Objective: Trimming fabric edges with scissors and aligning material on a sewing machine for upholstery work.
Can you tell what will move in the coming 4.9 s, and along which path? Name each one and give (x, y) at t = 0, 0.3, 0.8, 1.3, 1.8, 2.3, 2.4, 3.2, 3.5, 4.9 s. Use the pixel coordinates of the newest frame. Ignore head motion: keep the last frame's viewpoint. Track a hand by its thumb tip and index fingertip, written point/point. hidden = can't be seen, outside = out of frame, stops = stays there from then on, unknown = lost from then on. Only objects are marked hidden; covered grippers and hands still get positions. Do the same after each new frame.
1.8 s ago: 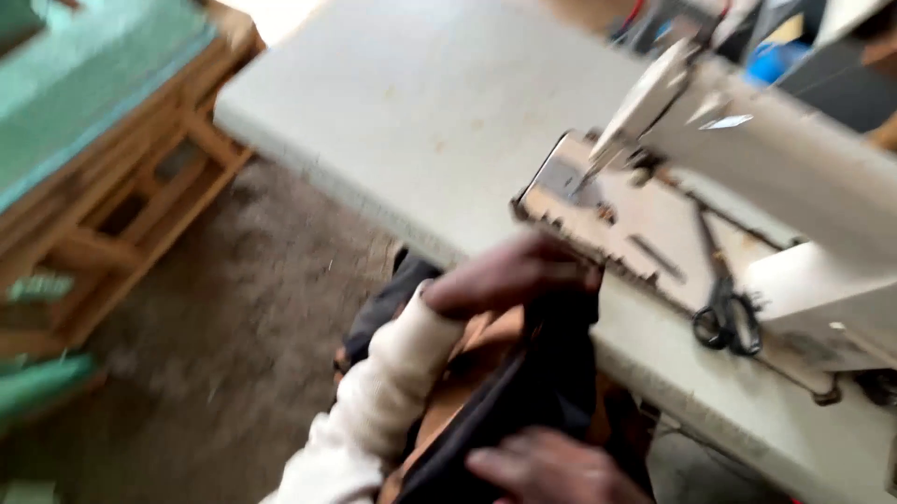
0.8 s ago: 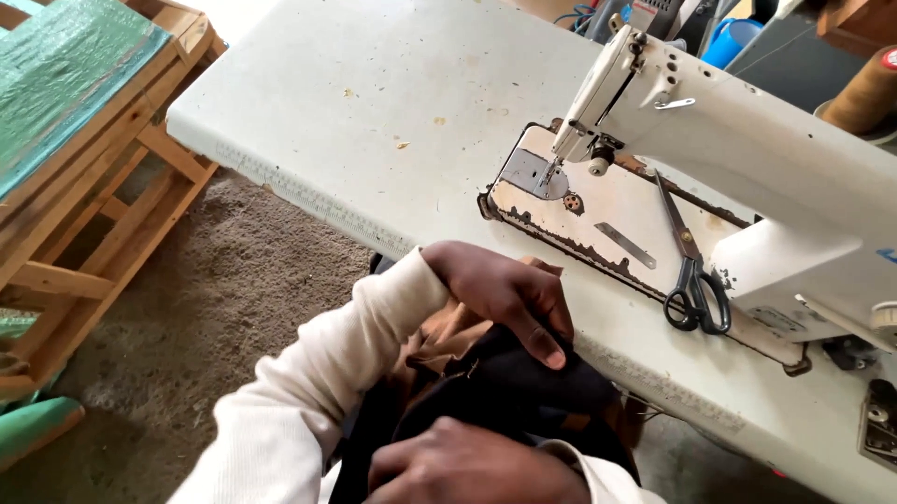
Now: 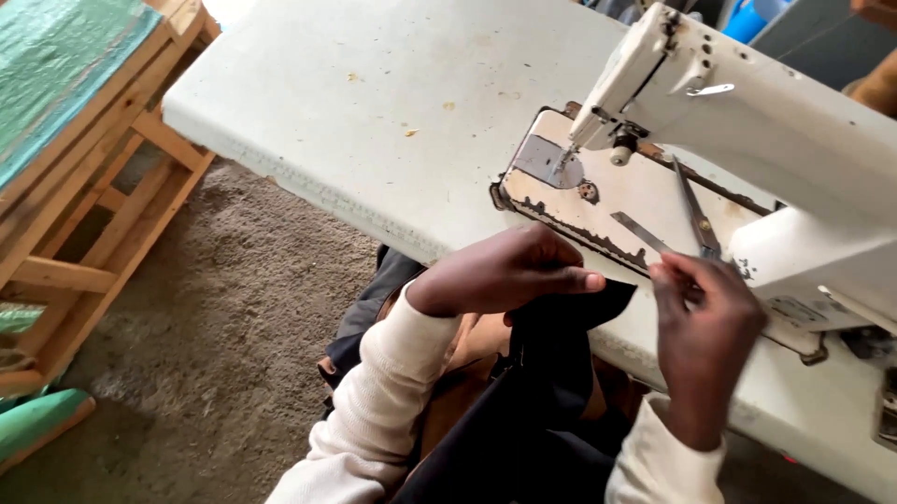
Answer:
black fabric cover with brown backing: (512, 406) (515, 405) (513, 416) (501, 412) (495, 423) (484, 426) stops
flat metal cutter blade: (641, 232) (639, 231) (624, 260) (547, 354) (535, 357) (520, 360) (521, 360) (522, 357) (524, 358) (530, 351)
left hand: (606, 288)/(537, 275) (590, 273)/(564, 301) (615, 278)/(556, 288) (620, 274)/(599, 299) (626, 277)/(566, 287) (629, 273)/(565, 281) (630, 272)/(566, 283) (629, 272)/(563, 280) (626, 267)/(565, 275) (627, 252)/(566, 269)
right hand: (655, 270)/(658, 262) (637, 247)/(653, 237) (658, 274)/(642, 260) (573, 373)/(571, 365) (564, 375)/(559, 360) (532, 372)/(540, 376) (534, 370)/(539, 377) (528, 367)/(532, 373) (533, 366)/(538, 375) (533, 362)/(541, 372)

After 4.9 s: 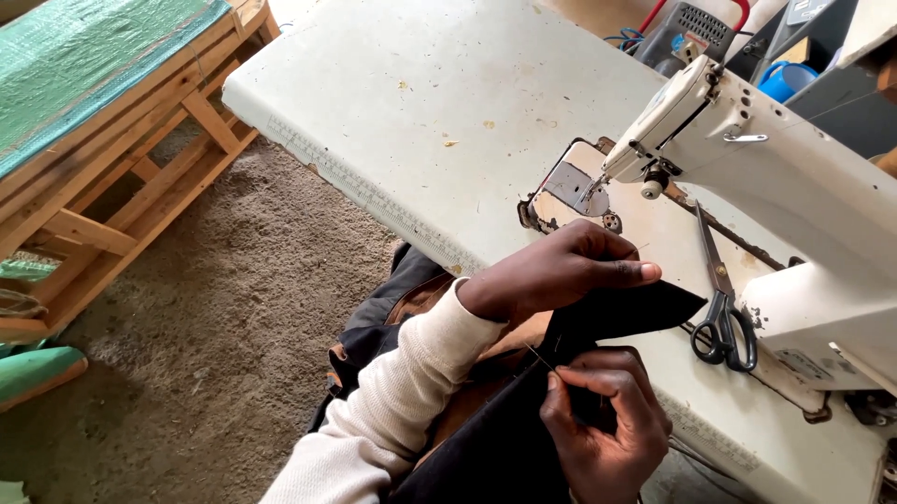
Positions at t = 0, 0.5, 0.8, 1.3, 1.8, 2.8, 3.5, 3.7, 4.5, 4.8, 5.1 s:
black fabric cover with brown backing: (502, 420) (505, 421) (502, 423) (500, 424) (503, 426) (518, 399) (513, 391) (513, 390) (550, 393) (552, 402) (554, 401)
flat metal cutter blade: (545, 361) (554, 365) (549, 362) (548, 359) (545, 347) (553, 334) (544, 325) (549, 330) (682, 329) (734, 321) (755, 329)
left hand: (662, 271)/(597, 282) (659, 260)/(603, 276) (660, 259)/(600, 274) (654, 248)/(594, 269) (649, 237)/(598, 267) (637, 205)/(606, 240) (630, 201)/(614, 238) (623, 195)/(612, 230) (651, 233)/(655, 253) (644, 368)/(595, 328) (641, 359)/(593, 343)
right hand: (555, 367)/(562, 378) (565, 376)/(571, 384) (559, 367)/(563, 373) (557, 365)/(561, 372) (563, 361)/(565, 367) (572, 352)/(572, 355) (561, 342)/(563, 345) (566, 343)/(568, 348) (664, 350)/(667, 339) (707, 335)/(713, 341) (724, 341)/(729, 353)

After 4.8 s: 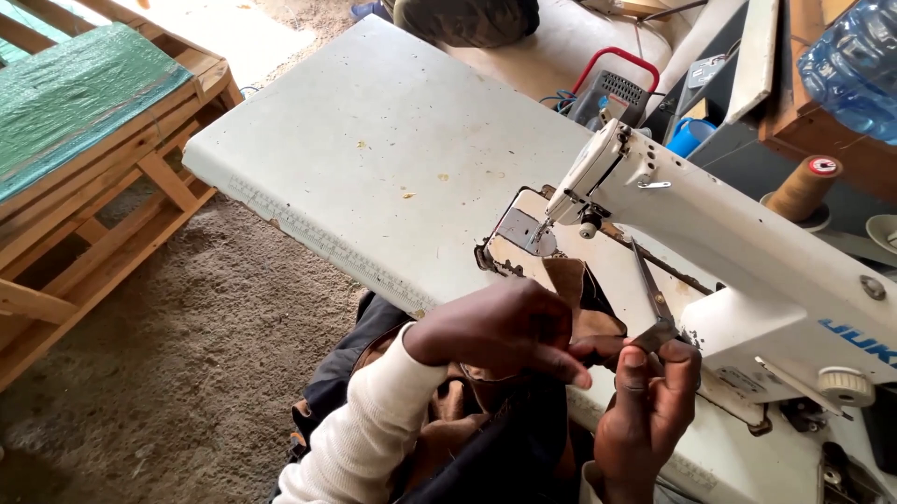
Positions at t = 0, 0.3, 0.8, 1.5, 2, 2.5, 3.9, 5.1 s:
flat metal cutter blade: (653, 337) (666, 341) (551, 366) (550, 363) (553, 359) (550, 343) (543, 331) (541, 328)
left hand: (583, 385)/(540, 354) (580, 378)/(539, 368) (589, 336)/(528, 340) (592, 334)/(543, 355) (588, 310)/(541, 334) (589, 302)/(557, 334) (584, 286)/(556, 321) (580, 272)/(552, 307)
right hand: (634, 352)/(640, 357) (643, 354)/(650, 364) (567, 382)/(569, 386) (564, 381)/(567, 390) (572, 376)/(573, 381) (569, 363)/(570, 372) (562, 347)/(563, 354) (559, 342)/(558, 346)

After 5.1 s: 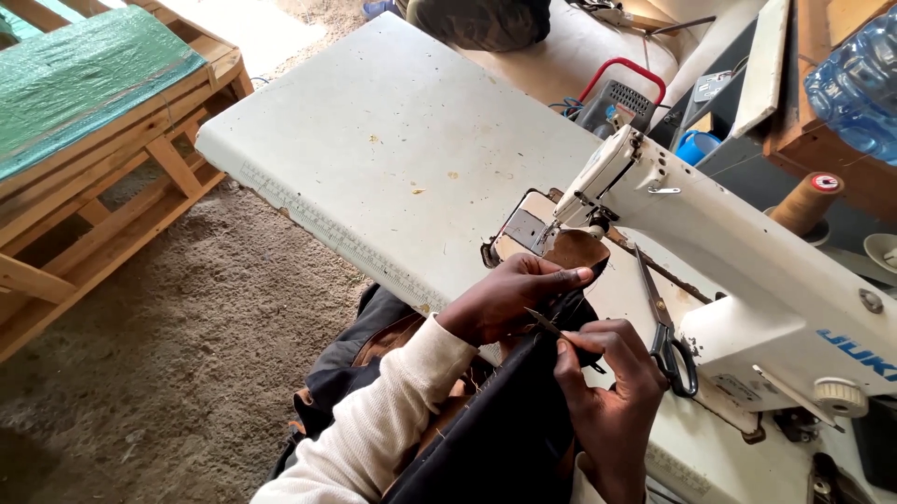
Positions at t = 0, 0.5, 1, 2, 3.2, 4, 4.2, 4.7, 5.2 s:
black fabric cover with brown backing: (507, 417) (507, 412) (509, 408) (507, 392) (504, 391) (503, 393) (502, 392) (510, 399) (507, 402)
flat metal cutter blade: (549, 326) (552, 329) (548, 321) (537, 308) (538, 297) (530, 299) (534, 300) (569, 299) (555, 309)
left hand: (590, 273)/(561, 306) (588, 271)/(551, 302) (582, 263)/(566, 290) (565, 242)/(558, 273) (550, 233)/(547, 255) (548, 234)/(537, 257) (545, 234)/(542, 254) (561, 268)/(552, 296) (566, 292)/(548, 307)
right hand: (567, 340)/(565, 344) (568, 345)/(567, 351) (564, 332)/(563, 340) (552, 324)/(550, 326) (551, 313)/(551, 315) (542, 316)/(541, 317) (549, 316)/(548, 316) (581, 314)/(578, 317) (568, 325)/(565, 329)

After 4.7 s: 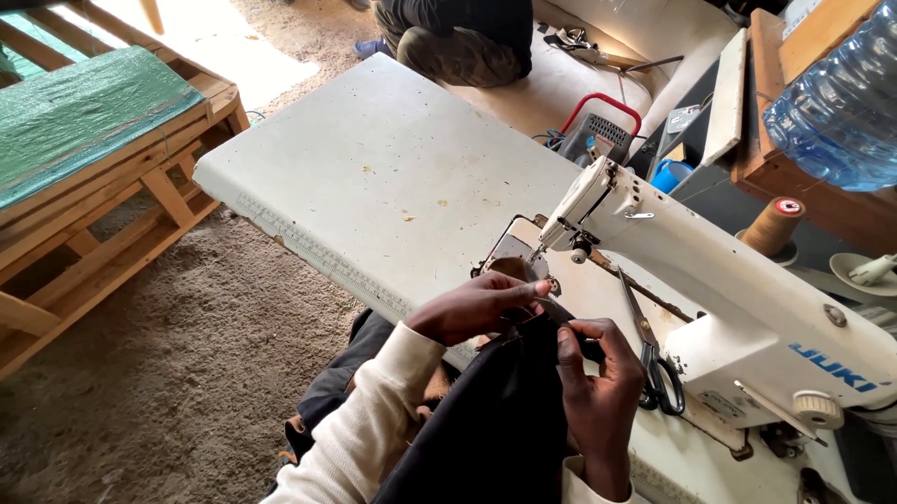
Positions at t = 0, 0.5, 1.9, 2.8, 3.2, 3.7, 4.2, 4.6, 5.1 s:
black fabric cover with brown backing: (502, 417) (499, 421) (500, 424) (499, 422) (501, 414) (496, 415) (500, 406) (504, 399) (506, 391)
flat metal cutter blade: (555, 318) (542, 327) (545, 323) (540, 318) (541, 319) (541, 320) (540, 318) (541, 316) (605, 324)
left hand: (547, 288)/(539, 316) (552, 311)/(536, 326) (557, 298)/(558, 307) (560, 289)/(537, 303) (559, 288)/(543, 301) (559, 286)/(555, 296) (557, 289)/(559, 294) (562, 291)/(560, 302) (552, 282)/(558, 294)
right hand: (567, 332)/(564, 335) (555, 343)/(552, 347) (561, 342)/(558, 341) (555, 338)/(552, 337) (556, 338)/(554, 335) (555, 336)/(553, 335) (553, 333)/(552, 335) (555, 337)/(553, 334) (615, 351)/(616, 348)

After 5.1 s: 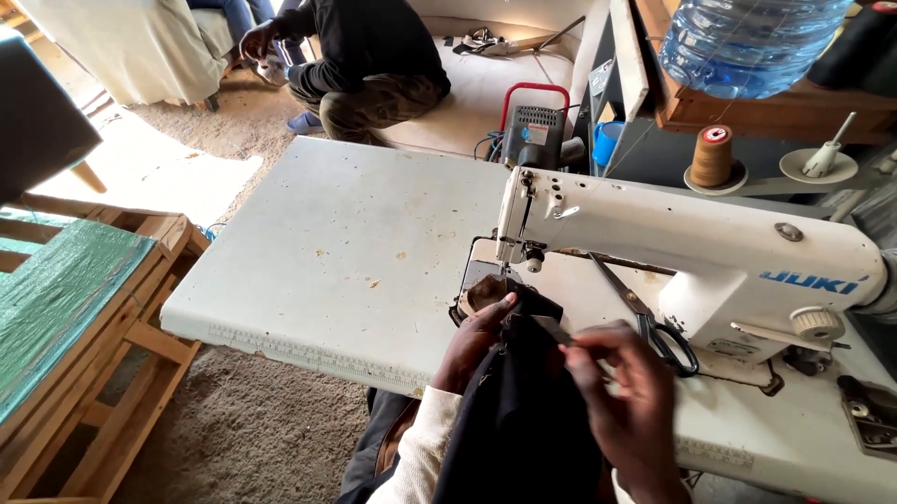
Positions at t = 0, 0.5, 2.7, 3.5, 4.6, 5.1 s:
black fabric cover with brown backing: (512, 417) (504, 429) (524, 399) (508, 401) (510, 404) (508, 382)
flat metal cutter blade: (556, 332) (516, 328) hidden (734, 358) (642, 318) hidden
left hand: (514, 295)/(525, 303) (513, 298)/(510, 312) (499, 302)/(504, 310) (494, 301)/(494, 312) stops
right hand: (574, 355)/(575, 351) (528, 344)/(528, 343) unknown

